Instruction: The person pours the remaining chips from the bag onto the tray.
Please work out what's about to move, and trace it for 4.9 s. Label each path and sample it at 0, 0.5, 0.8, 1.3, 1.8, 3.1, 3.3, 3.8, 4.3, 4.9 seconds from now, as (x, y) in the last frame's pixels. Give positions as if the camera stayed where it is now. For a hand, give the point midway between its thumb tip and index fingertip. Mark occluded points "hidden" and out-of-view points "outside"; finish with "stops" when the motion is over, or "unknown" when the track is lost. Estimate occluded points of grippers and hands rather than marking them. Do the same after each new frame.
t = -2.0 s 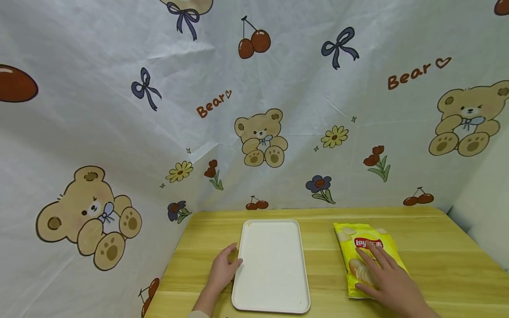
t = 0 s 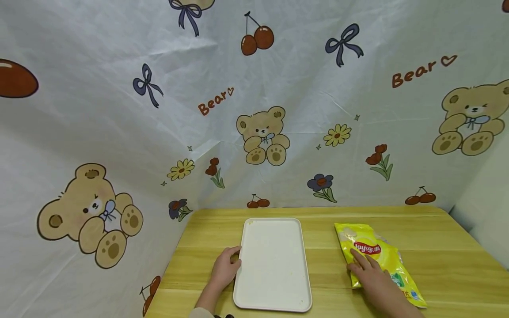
yellow Lay's chip bag: (377, 261) (377, 260) (375, 256) (374, 255) (367, 252) (330, 243) (324, 243) (312, 243) (305, 246) (297, 247)
right hand: (357, 278) (360, 276) (362, 274) (361, 274) (355, 277) (325, 272) (320, 271) (309, 272) (303, 275) (296, 278)

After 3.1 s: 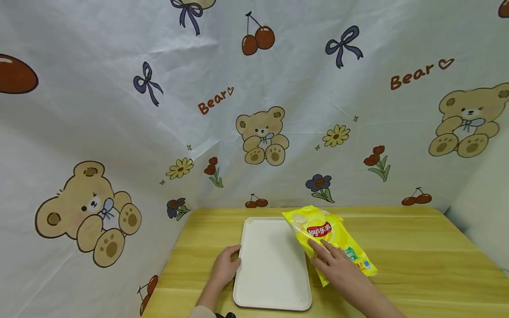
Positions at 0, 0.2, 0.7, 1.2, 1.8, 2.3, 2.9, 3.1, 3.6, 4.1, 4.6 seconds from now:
yellow Lay's chip bag: (328, 243) (323, 243) (311, 243) (303, 245) (296, 247) (290, 248) (287, 247) (283, 249) (279, 247) (275, 250) (281, 252)
right hand: (324, 271) (318, 271) (307, 271) (301, 275) (294, 278) (289, 278) (285, 275) (283, 277) (285, 272) (286, 266) (288, 256)

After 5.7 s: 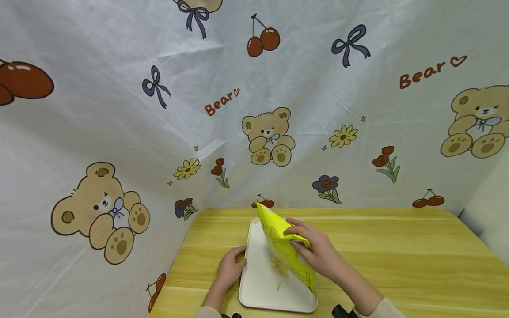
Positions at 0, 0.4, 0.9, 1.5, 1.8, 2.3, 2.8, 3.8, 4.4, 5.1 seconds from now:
yellow Lay's chip bag: (288, 247) (289, 242) (292, 238) (294, 241) (294, 233) (293, 239) (294, 239) (294, 238) (301, 238) (322, 239)
right hand: (290, 241) (293, 234) (296, 229) (297, 226) (300, 218) (297, 220) (299, 221) (302, 224) (311, 221) (332, 221)

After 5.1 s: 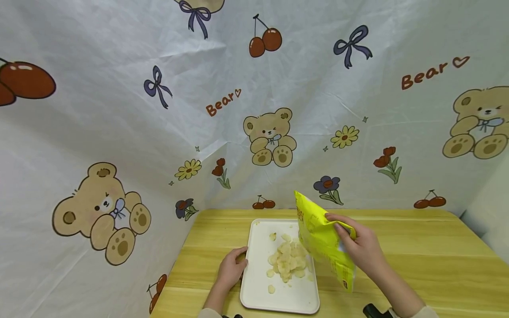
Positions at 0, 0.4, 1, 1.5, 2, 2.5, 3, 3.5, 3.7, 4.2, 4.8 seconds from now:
yellow Lay's chip bag: (324, 240) (332, 240) (344, 242) (351, 242) (360, 243) (372, 243) (376, 243) (376, 243) (377, 244) (380, 250) (387, 261)
right hand: (334, 222) (344, 223) (355, 225) (363, 227) (371, 230) (383, 232) (380, 243) (381, 257) (378, 257) (372, 263) (367, 268)

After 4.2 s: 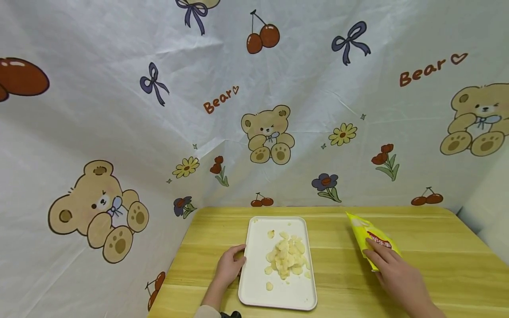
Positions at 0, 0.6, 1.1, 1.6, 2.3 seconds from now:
yellow Lay's chip bag: (377, 247) (384, 258) stops
right hand: (369, 260) (364, 264) (359, 271) (358, 274) (353, 277)

